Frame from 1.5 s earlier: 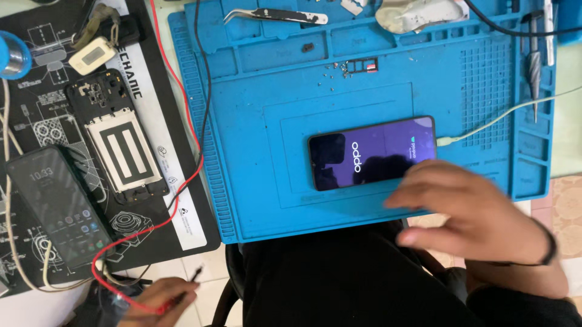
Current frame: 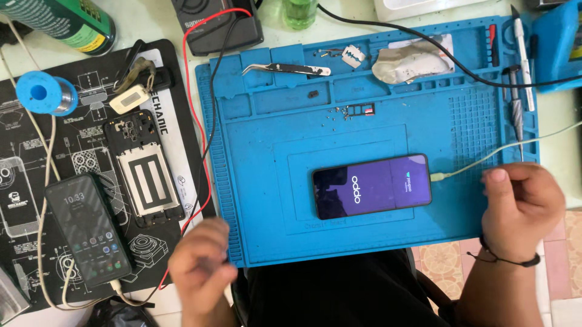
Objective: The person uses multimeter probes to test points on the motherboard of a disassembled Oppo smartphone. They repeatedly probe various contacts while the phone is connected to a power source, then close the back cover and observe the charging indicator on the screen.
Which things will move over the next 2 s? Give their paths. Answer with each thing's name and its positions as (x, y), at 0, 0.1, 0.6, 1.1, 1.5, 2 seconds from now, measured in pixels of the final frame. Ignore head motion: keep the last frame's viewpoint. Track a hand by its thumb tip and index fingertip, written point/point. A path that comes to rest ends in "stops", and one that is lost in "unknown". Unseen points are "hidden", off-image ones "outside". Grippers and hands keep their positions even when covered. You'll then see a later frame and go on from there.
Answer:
left hand: (240, 261)/(225, 255) (246, 234)/(228, 239) (249, 232)/(232, 237) stops

